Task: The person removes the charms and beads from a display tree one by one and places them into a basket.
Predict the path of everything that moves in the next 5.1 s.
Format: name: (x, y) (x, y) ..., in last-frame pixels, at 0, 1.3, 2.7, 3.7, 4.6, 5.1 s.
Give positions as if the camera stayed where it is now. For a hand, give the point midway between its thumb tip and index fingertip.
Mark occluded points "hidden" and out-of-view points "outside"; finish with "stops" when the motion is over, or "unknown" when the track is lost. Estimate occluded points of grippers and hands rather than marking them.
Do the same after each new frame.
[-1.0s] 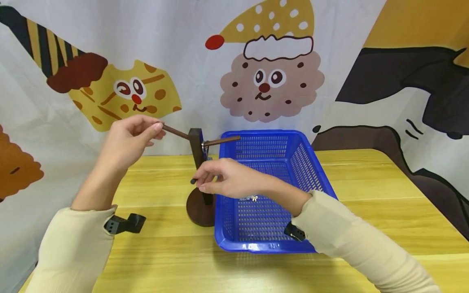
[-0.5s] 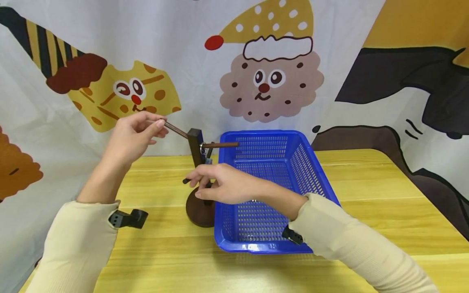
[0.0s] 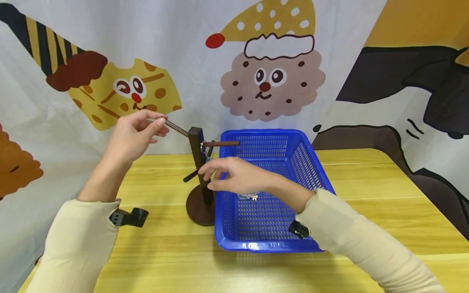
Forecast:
blue charm with metal key ring: (207, 158) (208, 161) (230, 160) (247, 156) (251, 173) (245, 189)
right hand: (204, 181) (208, 165) (233, 166) (251, 158) (255, 173) (257, 169)

